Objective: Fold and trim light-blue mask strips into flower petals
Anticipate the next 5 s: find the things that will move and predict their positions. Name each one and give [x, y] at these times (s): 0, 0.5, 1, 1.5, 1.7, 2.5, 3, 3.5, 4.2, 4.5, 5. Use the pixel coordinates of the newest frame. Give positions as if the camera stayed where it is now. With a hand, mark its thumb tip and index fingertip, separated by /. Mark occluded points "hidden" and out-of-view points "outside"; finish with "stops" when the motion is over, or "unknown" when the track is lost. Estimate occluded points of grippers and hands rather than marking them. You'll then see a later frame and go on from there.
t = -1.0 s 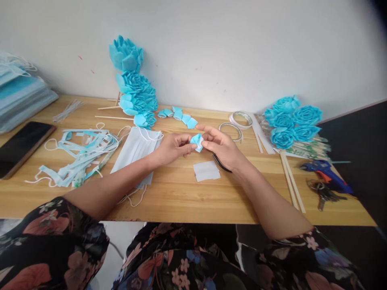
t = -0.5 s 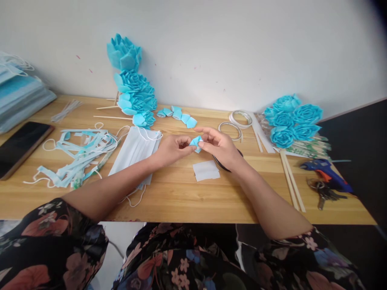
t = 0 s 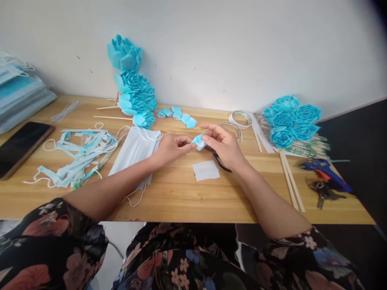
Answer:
light-blue folded petal: [199, 143] [200, 145] [199, 144] [203, 130] [211, 124] [198, 134] [199, 133] [199, 133] hidden hidden hidden
whitish rectangular mask piece: [206, 170] [206, 170] [206, 170] [206, 170] [206, 170] [206, 170] [206, 170] [198, 161] [185, 127] stops
left hand: [197, 145]/[189, 152] [196, 146]/[192, 152] [196, 144]/[193, 148] [189, 131]/[189, 136] [188, 132]/[189, 136] [202, 174]/[192, 176] [194, 155]/[187, 161] [201, 156]/[197, 156] [186, 127]/[186, 124] [183, 124]/[179, 130] [188, 127]/[183, 128]
right hand: [202, 137]/[199, 128] [200, 138]/[198, 129] [202, 136]/[198, 130] [202, 137]/[203, 130] [211, 129]/[211, 129] [204, 132]/[195, 126] [208, 163]/[205, 163] [201, 151]/[198, 148] [192, 121]/[193, 127] [197, 123]/[196, 126] [195, 126]/[192, 126]

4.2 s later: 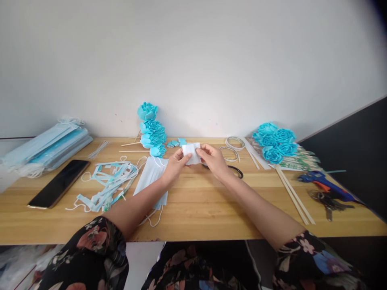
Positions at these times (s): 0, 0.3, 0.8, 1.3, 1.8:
left hand: [193, 153]/[192, 152] [190, 151]/[187, 156] [194, 154]/[190, 155] [195, 155]/[191, 161] [194, 154]/[191, 160]

